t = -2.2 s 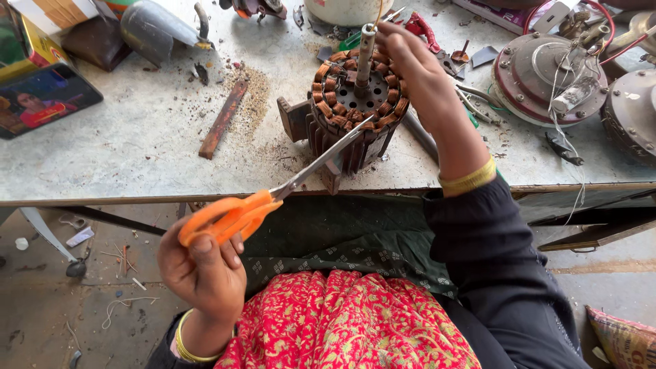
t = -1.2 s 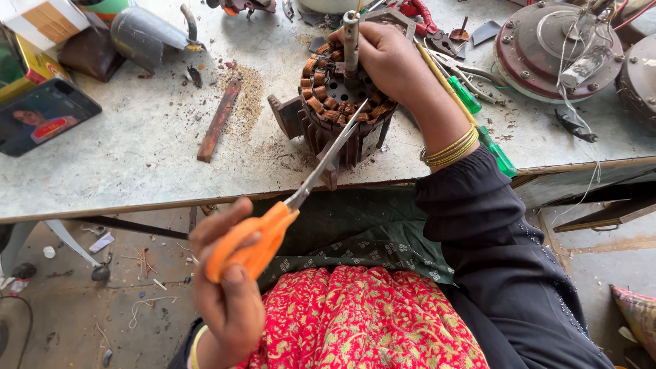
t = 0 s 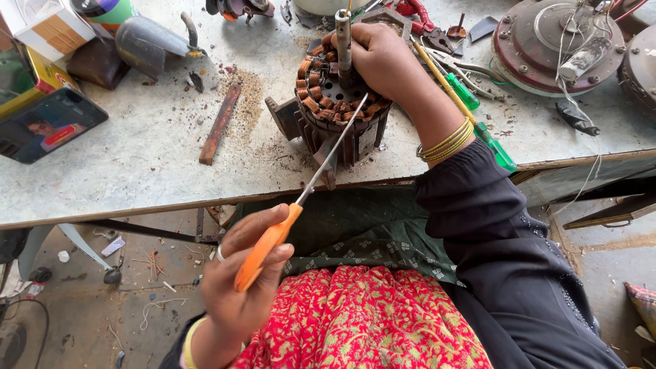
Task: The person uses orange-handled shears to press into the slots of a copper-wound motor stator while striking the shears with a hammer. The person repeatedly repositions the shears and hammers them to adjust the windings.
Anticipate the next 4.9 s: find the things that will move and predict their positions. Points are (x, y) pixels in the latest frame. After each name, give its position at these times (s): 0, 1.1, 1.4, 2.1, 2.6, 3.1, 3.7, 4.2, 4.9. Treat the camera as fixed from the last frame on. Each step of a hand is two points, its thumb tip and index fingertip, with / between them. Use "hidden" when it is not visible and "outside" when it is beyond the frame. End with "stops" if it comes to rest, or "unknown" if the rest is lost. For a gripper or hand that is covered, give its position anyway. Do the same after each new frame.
orange-handled shears: (300, 202) (343, 208) (311, 199) (283, 182) (276, 185) (276, 185) (269, 182) (266, 187) (266, 191)
copper-wound motor stator: (340, 100) (342, 98) (340, 98) (343, 95) (339, 96) (339, 96) (339, 98) (335, 101) (327, 105)
left hand: (285, 257)/(287, 243) (360, 286)/(354, 289) (286, 261)/(282, 273) (237, 224)/(231, 241) (232, 226)/(229, 231) (236, 224)/(234, 237) (217, 219)/(211, 228) (211, 218)/(197, 227) (222, 227)/(202, 244)
right hand: (345, 40)/(331, 40) (346, 38)/(330, 35) (345, 36)/(331, 33) (353, 40)/(350, 37) (352, 39)/(349, 39) (354, 38)/(348, 37) (354, 41)/(349, 36) (351, 42)/(348, 36) (391, 96)/(398, 68)

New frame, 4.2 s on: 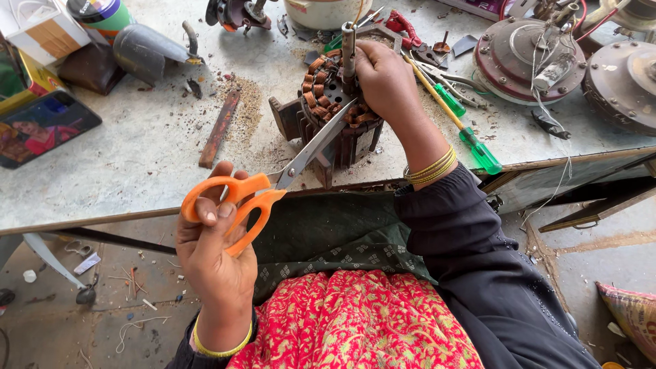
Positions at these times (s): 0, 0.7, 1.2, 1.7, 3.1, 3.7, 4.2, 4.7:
orange-handled shears: (282, 180) (283, 184) (271, 190) (265, 195) (275, 189) (279, 183) stops
dark claw hammer: hidden hidden (407, 122) (446, 99) (468, 70) (430, 78) (403, 84) (521, 51)
left hand: (228, 210)/(217, 217) (240, 218)/(222, 234) (169, 241)/(214, 243) (197, 229)/(215, 229) (206, 235)/(231, 196) (209, 241)/(235, 198) (215, 236)/(240, 195) (209, 237)/(238, 200)
right hand: (357, 51)/(353, 46) (395, 101)/(400, 76) (410, 139)/(419, 120) (451, 154)/(456, 121) (473, 155)/(462, 112) (445, 148)/(436, 117) (443, 145)/(441, 115) (452, 124)/(435, 101)

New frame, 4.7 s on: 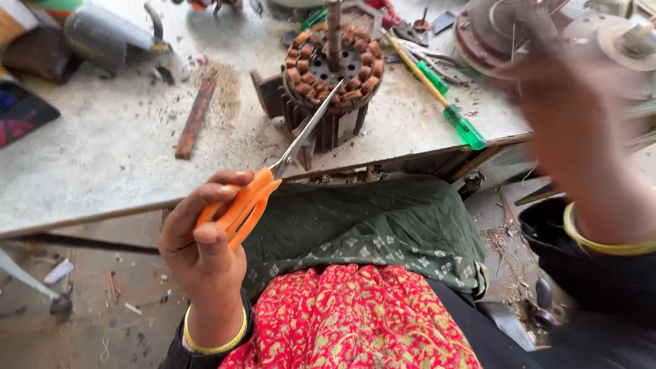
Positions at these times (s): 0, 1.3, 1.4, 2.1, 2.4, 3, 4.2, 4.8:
orange-handled shears: (279, 170) (281, 169) (286, 167) (272, 171) (269, 163) (275, 183) (197, 201) (279, 215)
dark claw hammer: (535, 26) hidden hidden (403, 115) (418, 122) (415, 125) (451, 118) (395, 147)
left hand: (207, 236)/(234, 194) (233, 225)/(243, 191) (238, 226)/(247, 193) (186, 201)/(203, 177) (168, 169)/(193, 155) (263, 248)/(252, 213) (68, 247)/(74, 216) (209, 223)/(216, 198)
right hand: (459, 105)/(442, 81) (480, 80)/(491, 37) (419, 130)/(417, 76) (411, 143)/(409, 92) (412, 151)/(415, 105) (403, 155)/(413, 106) (442, 137)/(457, 90) (387, 177)/(381, 166)

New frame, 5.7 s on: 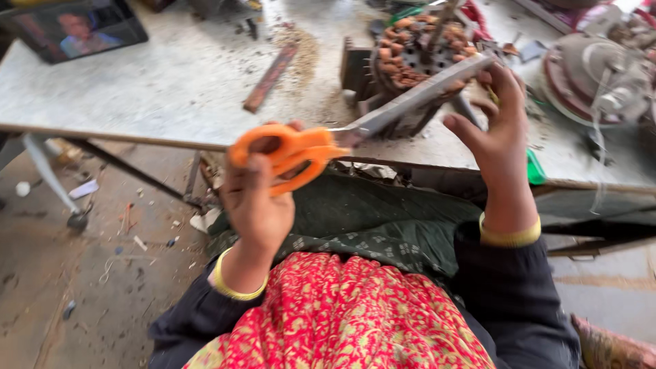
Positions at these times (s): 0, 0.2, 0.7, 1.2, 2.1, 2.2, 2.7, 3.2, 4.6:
orange-handled shears: (346, 137) (340, 133) (321, 121) (323, 127) (333, 143) (330, 145) (313, 145) (314, 136) (350, 160)
copper-wound motor stator: (415, 74) (415, 74) (421, 81) (422, 81) stops
left hand: (255, 160)/(266, 132) (248, 158)/(260, 127) (234, 149)/(243, 118) (253, 146)/(251, 136) (259, 160)/(274, 137) (257, 164)/(274, 139) (232, 162)/(247, 142) (243, 149)/(254, 132) (310, 209)/(315, 190)
right hand: (443, 123)/(487, 72) (437, 120)/(495, 20) (403, 114)/(459, 58) (383, 159)/(395, 127) (301, 174)/(288, 164) (300, 175)/(287, 167) (315, 189)/(301, 170) (509, 7)/(499, 1) outside/(429, 12)

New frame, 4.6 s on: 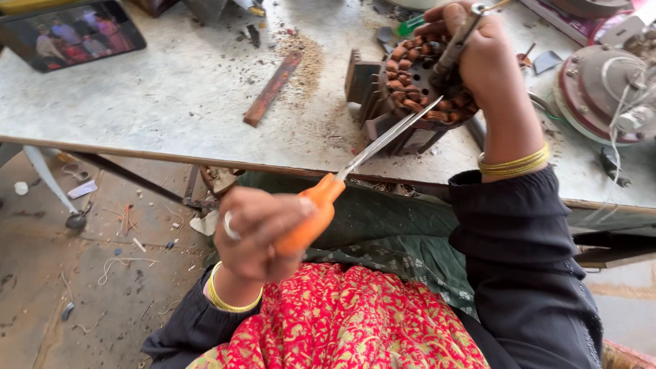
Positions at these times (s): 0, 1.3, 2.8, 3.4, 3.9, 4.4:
orange-handled shears: (342, 175) (333, 149) (349, 162) (331, 147) (336, 157) (328, 167)
left hand: (300, 227)/(306, 207) (240, 155)/(267, 139) (323, 226)/(322, 201) (260, 157)/(271, 142) (257, 203)/(281, 185) (265, 183)/(283, 191)
right hand: (450, 2)/(427, 14) (449, 3)/(427, 23) (449, 5)/(428, 21) (446, 3)/(424, 27) (445, 5)/(424, 22) (510, 44)/(518, 18)

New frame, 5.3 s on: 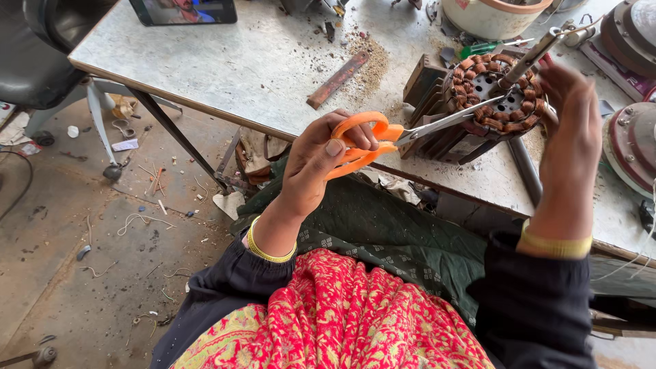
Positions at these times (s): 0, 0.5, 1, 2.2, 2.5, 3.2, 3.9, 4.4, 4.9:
orange-handled shears: (407, 136) (419, 145) (430, 143) (409, 141) (408, 142) (413, 135) (419, 131) (421, 139) (411, 144)
dark claw hammer: (525, 168) (525, 168) (525, 168) (525, 168) (525, 168) (525, 168) (525, 168) (531, 162) (549, 155)
left hand: (338, 140)/(358, 145) (339, 152)/(360, 152) (391, 197)/(389, 178) (343, 134)/(357, 151) (341, 138)/(358, 147) (328, 137)/(352, 134) (328, 133)/(356, 135) (335, 147)/(358, 142) (342, 163)/(365, 153)
right hand: (590, 87)/(545, 75) (547, 36)/(500, 57) (546, 40)/(504, 60) (577, 81)/(560, 61) (489, 171)/(528, 145) (411, 247)/(437, 219) (420, 242)/(430, 236) (523, 189)/(542, 172) (549, 194)/(565, 177)

